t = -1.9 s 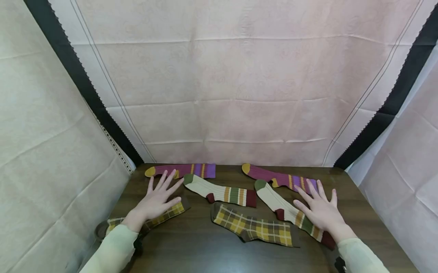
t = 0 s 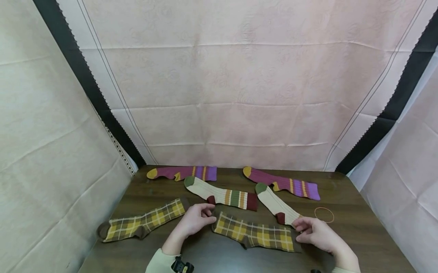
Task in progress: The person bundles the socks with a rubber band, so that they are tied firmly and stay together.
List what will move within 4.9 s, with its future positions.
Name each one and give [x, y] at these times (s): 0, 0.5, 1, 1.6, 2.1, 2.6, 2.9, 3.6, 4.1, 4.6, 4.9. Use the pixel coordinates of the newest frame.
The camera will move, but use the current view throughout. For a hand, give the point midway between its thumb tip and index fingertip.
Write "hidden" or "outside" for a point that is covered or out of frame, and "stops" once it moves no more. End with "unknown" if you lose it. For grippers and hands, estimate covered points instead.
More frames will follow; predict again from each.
yellow and brown plaid sock: [253, 235] [252, 236] [249, 238] [234, 235] [227, 235] [226, 236] [227, 236] [229, 235] [221, 233] stops
left hand: [214, 213] [213, 218] [209, 220] [192, 223] [184, 224] [183, 226] [183, 226] [183, 226] [169, 215] [128, 214] [121, 218]
right hand: [294, 232] [293, 235] [290, 235] [271, 224] [264, 223] [264, 224] [265, 224] [265, 224] [252, 211] [202, 206] [189, 205]

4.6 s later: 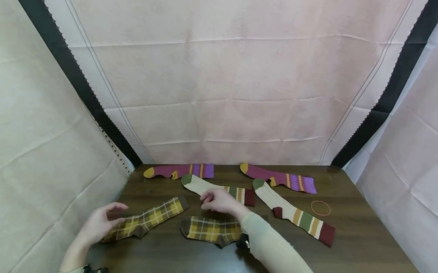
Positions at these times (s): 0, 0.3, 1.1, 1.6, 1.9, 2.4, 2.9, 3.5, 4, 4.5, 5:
yellow and brown plaid sock: [142, 222] [142, 222] [142, 222] [140, 224] [140, 224] [141, 226] [142, 224] [143, 225] [148, 222] [152, 206] [169, 208]
left hand: [126, 214] [118, 218] [123, 222] [123, 222] [123, 221] [122, 222] [120, 222] [119, 223] [121, 214] [120, 197] [139, 189]
right hand: [200, 204] [186, 203] [184, 206] [185, 208] [186, 208] [187, 204] [186, 206] [186, 206] [188, 203] [193, 198] [220, 200]

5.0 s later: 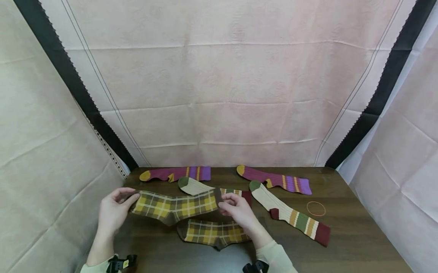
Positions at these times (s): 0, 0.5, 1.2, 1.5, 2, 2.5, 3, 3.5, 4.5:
yellow and brown plaid sock: [173, 209] [200, 214] [218, 226] [223, 227] [224, 233] stops
left hand: [136, 192] [161, 197] [178, 209] [181, 211] [185, 220] [184, 223] [182, 222] stops
right hand: [218, 202] [244, 206] [262, 217] [268, 217] [270, 224] [268, 227] stops

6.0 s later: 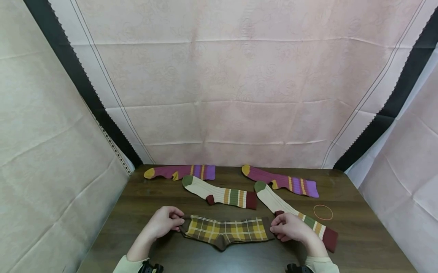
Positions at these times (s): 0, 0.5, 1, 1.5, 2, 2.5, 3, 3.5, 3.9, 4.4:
left hand: [183, 219] [182, 216] [182, 214] [183, 210] [182, 201] [182, 195] [183, 185] [184, 179] stops
right hand: [270, 229] [271, 226] [271, 218] [267, 212] [259, 204] [245, 209] [246, 201] [246, 198] [247, 197] [249, 197]

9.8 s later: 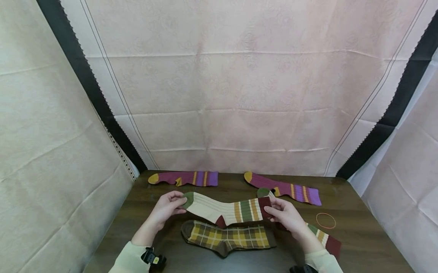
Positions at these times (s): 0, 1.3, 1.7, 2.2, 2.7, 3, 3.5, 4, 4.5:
cream striped sock with green toe: [225, 212] [229, 233] [229, 236] stops
left hand: [184, 198] [187, 220] [187, 224] [186, 225] [185, 224] stops
right hand: [265, 203] [269, 221] [268, 223] [266, 228] [265, 227] [267, 229] stops

